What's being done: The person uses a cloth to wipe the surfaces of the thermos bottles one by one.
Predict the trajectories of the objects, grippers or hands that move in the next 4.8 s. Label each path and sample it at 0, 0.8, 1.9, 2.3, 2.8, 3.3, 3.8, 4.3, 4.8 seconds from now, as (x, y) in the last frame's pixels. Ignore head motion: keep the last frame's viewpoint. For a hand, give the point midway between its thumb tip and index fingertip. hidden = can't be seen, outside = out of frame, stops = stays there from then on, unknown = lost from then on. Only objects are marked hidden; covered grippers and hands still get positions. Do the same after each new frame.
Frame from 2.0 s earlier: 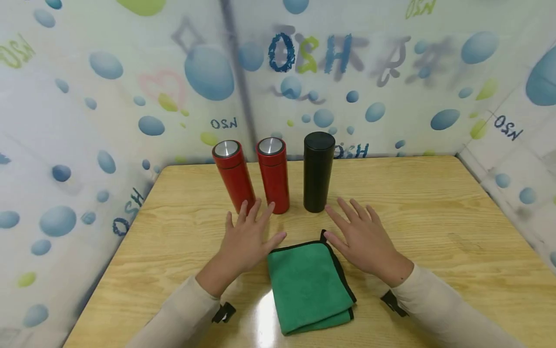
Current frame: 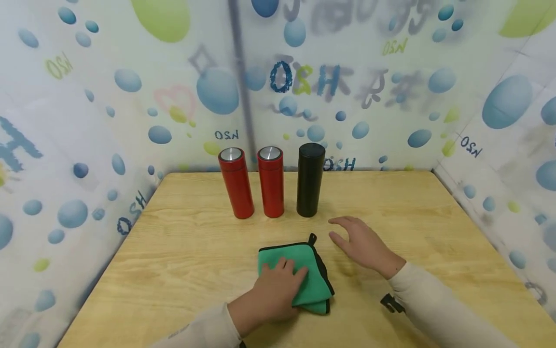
green cloth with black trim: (298, 271) (294, 268) (288, 216) (291, 186) (300, 209) (301, 221) (296, 204) (301, 210) (302, 220)
black thermos bottle: (309, 180) (311, 180) (327, 208) (325, 211) stops
left hand: (300, 290) (293, 287) (282, 223) (293, 193) (301, 195) (305, 210) (295, 193) (306, 205) (303, 208)
right hand: (324, 227) (304, 191) (318, 217) (316, 222) (311, 227) stops

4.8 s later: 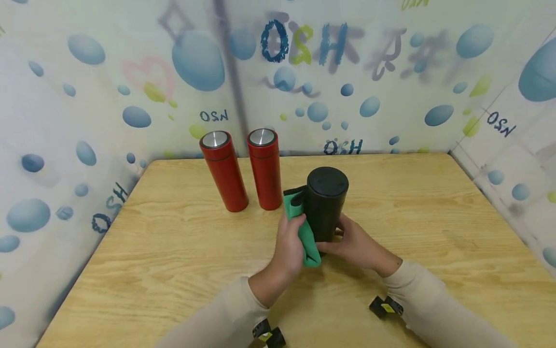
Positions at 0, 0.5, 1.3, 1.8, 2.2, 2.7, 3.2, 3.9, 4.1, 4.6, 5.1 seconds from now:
right hand: (312, 228) (313, 226) (313, 228) (313, 227) (313, 228) (313, 227) (316, 219) (320, 218) (319, 220) (313, 221) (314, 222)

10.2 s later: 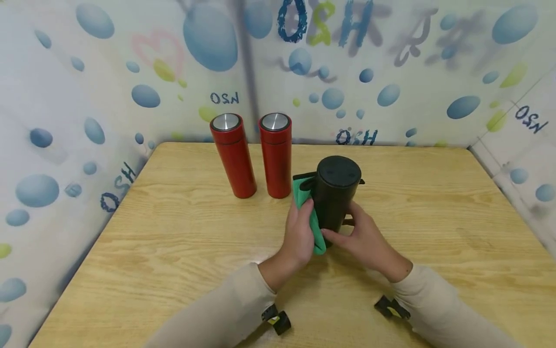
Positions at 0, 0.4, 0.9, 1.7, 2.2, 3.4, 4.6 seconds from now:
green cloth with black trim: (308, 208) (308, 208) (308, 208) (307, 208) (305, 205) (307, 206) (296, 169)
black thermos bottle: (333, 198) (333, 198) (333, 198) (332, 198) (336, 204) (333, 204) (320, 207)
left hand: (311, 191) (309, 192) (310, 192) (310, 193) (310, 195) (310, 190) (296, 174)

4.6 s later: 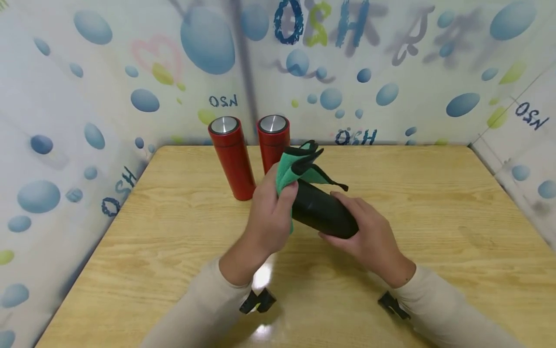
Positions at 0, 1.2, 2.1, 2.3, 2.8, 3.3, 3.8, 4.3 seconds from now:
green cloth with black trim: (294, 171) (298, 174) (301, 171) (299, 173) (295, 176) (298, 194) (330, 261) (335, 260)
black thermos bottle: (319, 208) (331, 195) (335, 193) (335, 191) (330, 195) (336, 175) (322, 186) (331, 182)
left hand: (293, 176) (301, 170) (304, 174) (300, 170) (298, 169) (288, 172) (322, 209) (323, 210)
right hand: (323, 217) (329, 207) (330, 207) (331, 204) (329, 208) (335, 191) (317, 205) (325, 200)

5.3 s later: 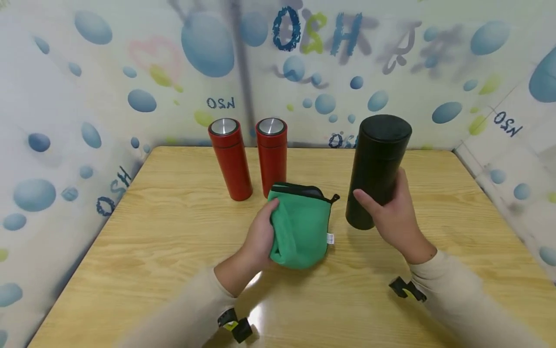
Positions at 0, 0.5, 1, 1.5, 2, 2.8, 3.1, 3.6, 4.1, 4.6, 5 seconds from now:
green cloth with black trim: (300, 226) (262, 231) (249, 229) (245, 225) (233, 229) (221, 231) (219, 233) (220, 235) (225, 233) (241, 224) (253, 208)
red thermos bottle with silver top: (273, 158) (273, 158) (273, 158) (273, 158) (273, 158) (273, 157) (273, 157) (274, 160) (292, 180) (311, 213) (316, 218)
left hand: (279, 199) (239, 205) (226, 201) (219, 195) (205, 201) (191, 203) (190, 206) (189, 206) (195, 205) (214, 198) (231, 186)
right hand: (363, 174) (368, 171) (375, 168) (387, 168) (325, 183) (273, 160) (269, 160) (269, 161) (285, 183) (298, 214) (299, 223)

